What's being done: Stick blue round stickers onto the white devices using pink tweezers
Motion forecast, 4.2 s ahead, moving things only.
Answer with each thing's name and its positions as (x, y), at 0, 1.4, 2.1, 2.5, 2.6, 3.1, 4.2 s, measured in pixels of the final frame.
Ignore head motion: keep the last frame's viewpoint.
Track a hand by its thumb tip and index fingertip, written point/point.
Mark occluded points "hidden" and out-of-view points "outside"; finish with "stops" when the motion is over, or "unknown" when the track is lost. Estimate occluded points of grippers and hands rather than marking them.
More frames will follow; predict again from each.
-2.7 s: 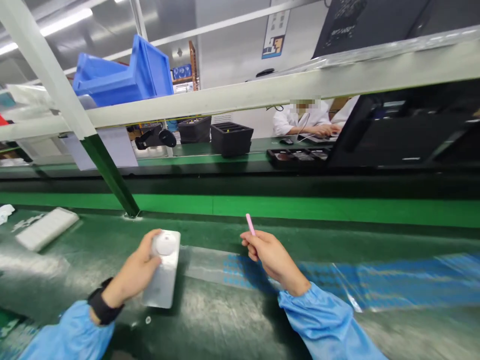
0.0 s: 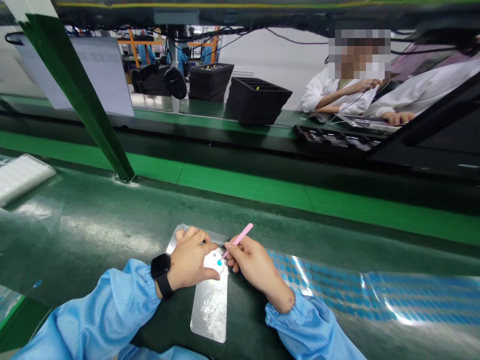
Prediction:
pink tweezers: (237, 241) (238, 240) (237, 240) (237, 241) (237, 241) (235, 242) (229, 262)
left hand: (220, 283)/(217, 252) (219, 283)/(218, 251) (220, 281)/(217, 252) (219, 281)/(217, 252) (219, 281)/(217, 252) (217, 281)/(215, 257) (212, 273)/(215, 263)
right hand: (223, 242)/(226, 249) (224, 242)/(226, 248) (222, 243)/(225, 250) (224, 243)/(225, 251) (224, 244)/(226, 251) (223, 245)/(224, 251) (230, 262)/(222, 267)

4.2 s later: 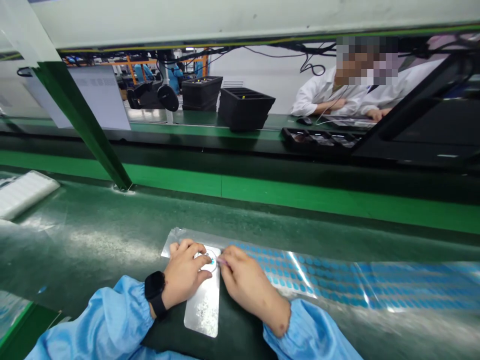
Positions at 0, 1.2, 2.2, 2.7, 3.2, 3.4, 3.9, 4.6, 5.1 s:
pink tweezers: (221, 261) (211, 277) (230, 174) (234, 218) (232, 225) (218, 204) (205, 184) (189, 161) (232, 244)
white phone-shaped device: (203, 293) (202, 293) (208, 175) (198, 170) (198, 170) (198, 170) (183, 168) (173, 169) (186, 268)
blue round sticker: (211, 261) (207, 263) (214, 163) (203, 161) (203, 161) (203, 161) (186, 158) (169, 155) (196, 242)
right hand: (222, 260)/(215, 267) (220, 275)/(210, 271) (212, 186)/(217, 184) (217, 230)/(220, 226) (219, 234)/(221, 233) (214, 213)/(215, 215) (180, 174)/(195, 168) (189, 176)/(187, 178) (221, 243)/(221, 250)

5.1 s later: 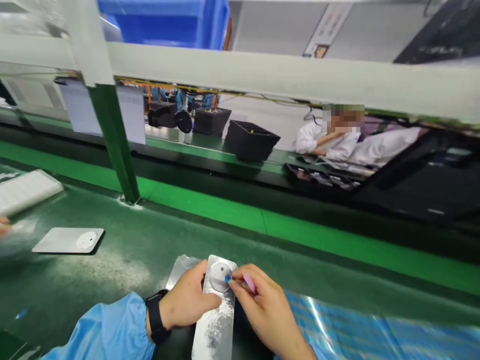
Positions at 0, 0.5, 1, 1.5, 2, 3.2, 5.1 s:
pink tweezers: (247, 281) (235, 287) (225, 286) (235, 307) (241, 316) hidden (252, 271)
white phone-shaped device: (215, 310) (222, 308) (220, 309) (219, 299) (225, 298) hidden (189, 187)
white phone-shaped device: (69, 240) (69, 240) (69, 240) (69, 240) (69, 240) (69, 240) (97, 227)
blue round sticker: (227, 279) (228, 276) (228, 273) (229, 269) (237, 270) hidden hidden
left hand: (215, 302)/(225, 275) (215, 308)/(221, 293) (213, 310)/(223, 288) (223, 309)/(227, 277) (227, 313)/(226, 278) (151, 237)/(146, 222) (111, 207)/(106, 195)
right hand: (234, 278)/(233, 286) (233, 284)/(226, 291) (234, 288)/(227, 293) (236, 292)/(230, 301) (244, 299)/(235, 305) unknown

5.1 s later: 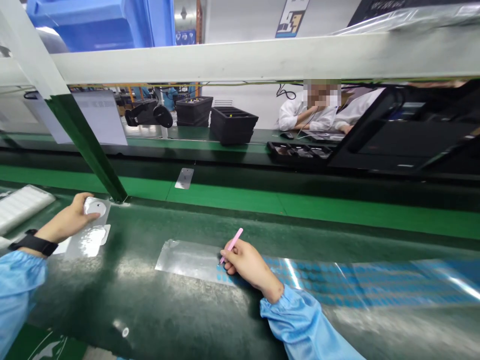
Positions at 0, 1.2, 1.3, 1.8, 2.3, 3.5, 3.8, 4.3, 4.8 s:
pink tweezers: (233, 244) (219, 247) (220, 247) (219, 248) (218, 248) (223, 247) (222, 247) (209, 262) (205, 272)
white phone-shaped device: (87, 226) (199, 306) (198, 307) (198, 307) (198, 308) (196, 305) (196, 304) (201, 307) (196, 302)
blue round sticker: (221, 265) (206, 272) (206, 272) (205, 272) (205, 272) (206, 272) (206, 272) (206, 277) hidden
left hand: (97, 207)/(92, 198) (201, 286)/(203, 268) (201, 286)/(203, 268) (200, 287)/(203, 269) (199, 288)/(203, 271) (197, 282)/(204, 279) (198, 280)/(203, 283) (195, 279)/(200, 261) (204, 275)/(196, 259)
right hand: (219, 252)/(223, 253) (205, 252)/(210, 258) (207, 252)/(210, 258) (207, 253)/(209, 258) (207, 254)/(209, 258) (210, 250)/(212, 254) (210, 251)/(212, 255) (210, 264)/(204, 270) (209, 270)/(199, 272)

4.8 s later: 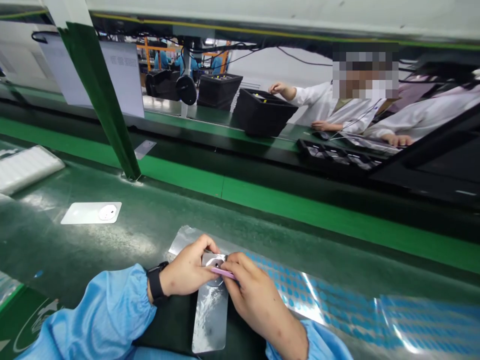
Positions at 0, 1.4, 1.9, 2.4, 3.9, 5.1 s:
pink tweezers: (222, 272) (234, 309) (227, 301) (225, 301) (226, 307) (285, 200)
left hand: (222, 275)/(213, 256) (219, 267)/(216, 263) (215, 261)/(209, 253) (213, 259)/(206, 253) (215, 269)/(215, 263) (212, 251)/(203, 242)
right hand: (227, 271)/(216, 271) (235, 283)/(225, 279) (224, 285)/(218, 268) (219, 283)/(214, 266) (231, 278)/(224, 291) (272, 205)/(274, 203)

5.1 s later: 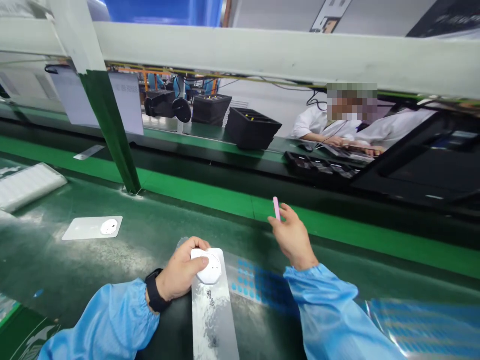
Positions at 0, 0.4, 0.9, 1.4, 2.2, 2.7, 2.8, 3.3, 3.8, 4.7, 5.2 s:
pink tweezers: (277, 210) (229, 232) (254, 198) (299, 236) (252, 260) (250, 262) (250, 261) (250, 259) (250, 260) (231, 249) (230, 250)
white phone-shaped device: (213, 305) (210, 252) (231, 175) stops
white phone-shaped device: (92, 228) (92, 228) (100, 227) (104, 233) (210, 306) (203, 301) stops
blue round sticker: hidden hidden hidden hidden hidden hidden hidden (237, 278) (235, 283) (215, 272) (214, 272)
left hand: (211, 261)/(202, 252) (190, 225)/(183, 222) (94, 241)/(103, 222) (112, 206)/(110, 189) (211, 287)/(217, 266) (204, 280)/(215, 265) (204, 280)/(215, 266) (205, 280)/(214, 266) stops
right hand: (265, 215)/(267, 213) (209, 248)/(211, 243) (240, 201)/(242, 207) (285, 233)/(280, 239) (235, 257)/(238, 264) (237, 263)/(240, 269) (237, 262)/(239, 268) (236, 259)/(240, 266) (237, 260)/(242, 269) (219, 252)/(221, 260) (218, 253)/(220, 260)

